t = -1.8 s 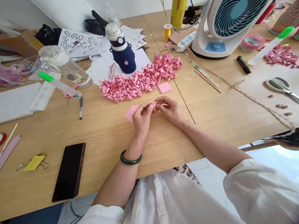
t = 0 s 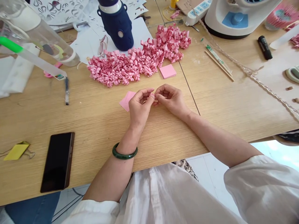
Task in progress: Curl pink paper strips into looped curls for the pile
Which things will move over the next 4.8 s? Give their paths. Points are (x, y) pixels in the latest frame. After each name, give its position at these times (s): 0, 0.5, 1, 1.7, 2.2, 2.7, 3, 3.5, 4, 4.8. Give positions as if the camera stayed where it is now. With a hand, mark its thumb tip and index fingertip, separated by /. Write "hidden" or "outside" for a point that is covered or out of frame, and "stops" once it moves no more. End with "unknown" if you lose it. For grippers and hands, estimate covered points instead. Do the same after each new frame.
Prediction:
pink looped paper curl: (154, 98) (154, 97) (154, 98) (153, 98) (154, 97) (155, 97) (155, 91) (161, 90) (164, 89) (163, 91)
left hand: (155, 94)/(154, 90) (153, 94)/(153, 94) (153, 95)/(153, 95) (152, 94)/(151, 94) (153, 93)/(152, 94) (156, 95)/(153, 94) (150, 88)/(151, 87) (159, 92)/(159, 89) (162, 98)/(168, 89) (160, 96)/(163, 89)
right hand: (151, 95)/(156, 96) (152, 93)/(156, 94) (151, 95)/(156, 95) (151, 96)/(154, 94) (154, 95)/(154, 95) (153, 93)/(156, 95) (157, 90)/(158, 92) (161, 90)/(160, 94) stops

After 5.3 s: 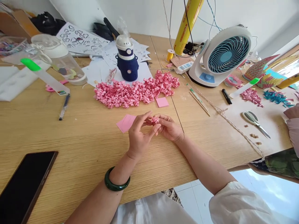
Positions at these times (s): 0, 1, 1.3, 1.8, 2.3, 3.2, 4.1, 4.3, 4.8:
pink looped paper curl: (156, 121) (137, 89) (142, 89) hidden hidden hidden hidden hidden hidden
pink slit paper square: (126, 123) (126, 123) (126, 123) (126, 123) (126, 123) (132, 119) (146, 115) (152, 116) (160, 119)
left hand: (158, 124)/(152, 112) (142, 91)/(143, 87) (144, 89)/(145, 86) (146, 92)/(150, 92) (161, 99)/(162, 96) (134, 123)/(130, 123) (141, 113)/(139, 115) (146, 117)/(148, 117) (160, 120)/(158, 124)
right hand: (156, 119)/(154, 121) (154, 121)/(150, 120) (153, 122)/(149, 120) (152, 122)/(148, 120) (152, 121)/(148, 121) (152, 120)/(149, 120) (151, 115)/(150, 119) (155, 111)/(152, 117) (157, 118)/(157, 122)

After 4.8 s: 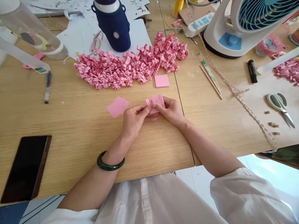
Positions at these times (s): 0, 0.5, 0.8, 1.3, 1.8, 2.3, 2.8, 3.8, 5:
pink slit paper square: (156, 103) (155, 106) (152, 113) (142, 108) (145, 115) (152, 108) (153, 107) (151, 108) (149, 112)
left hand: (155, 105)/(154, 109) (152, 107)/(153, 113) (152, 109)/(150, 102) (138, 100)/(139, 101) (149, 105)/(147, 103) (150, 107)/(152, 108) (148, 105)/(150, 107) (149, 107)/(151, 108) (150, 110)/(150, 114)
right hand: (150, 103)/(153, 106) (149, 104)/(151, 106) (146, 108)/(150, 112) (149, 105)/(150, 93) (145, 108)/(148, 109) (148, 104)/(153, 107) (149, 103)/(154, 107) (150, 105)/(153, 108) (146, 111)/(152, 110)

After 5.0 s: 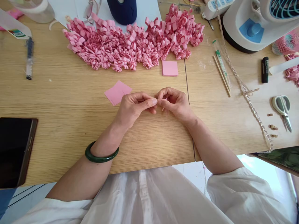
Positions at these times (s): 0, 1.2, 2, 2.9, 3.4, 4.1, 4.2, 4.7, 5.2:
left hand: (157, 101)/(156, 104) (153, 92)/(156, 99) (157, 98)/(157, 101) (151, 100)/(153, 102) (148, 99)/(151, 100) (152, 94)/(155, 96) (153, 94)/(155, 95) (156, 96)/(158, 96) (155, 96)/(157, 98)
right hand: (154, 100)/(159, 101) (155, 95)/(159, 98) (154, 97)/(160, 99) (151, 100)/(157, 101) (152, 100)/(154, 102) (160, 92)/(160, 94) (160, 91)/(160, 94) (157, 93)/(160, 96) (155, 95)/(159, 98)

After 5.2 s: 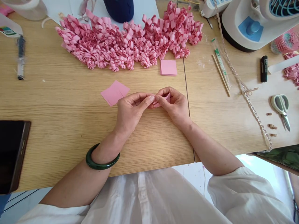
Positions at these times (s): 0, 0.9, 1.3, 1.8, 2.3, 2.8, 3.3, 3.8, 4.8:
right hand: (153, 95)/(157, 98) (151, 97)/(155, 99) (149, 99)/(154, 100) (153, 96)/(157, 99) (152, 99)/(154, 101) (152, 100)/(151, 100) (157, 94)/(156, 97) (154, 94)/(159, 98) (151, 98)/(154, 99)

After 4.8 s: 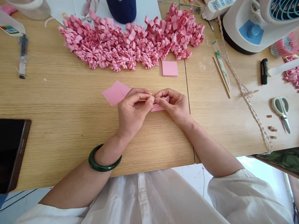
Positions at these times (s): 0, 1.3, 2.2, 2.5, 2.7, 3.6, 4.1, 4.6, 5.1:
pink slit paper square: (159, 104) (162, 101) (164, 101) (163, 99) (160, 101) (159, 103) stops
left hand: (153, 98)/(154, 101) (154, 101)/(162, 92) (156, 99)/(162, 95) (154, 97)/(157, 97) (155, 99)/(156, 99) (149, 92)/(154, 91) (154, 95)/(154, 100) (152, 97)/(155, 98) (152, 98)/(155, 99)
right hand: (153, 98)/(155, 99) (158, 96)/(156, 95) (159, 94)/(161, 97) (156, 95)/(159, 97) (155, 97)/(157, 98) (157, 95)/(158, 97) (154, 97)/(156, 99) stops

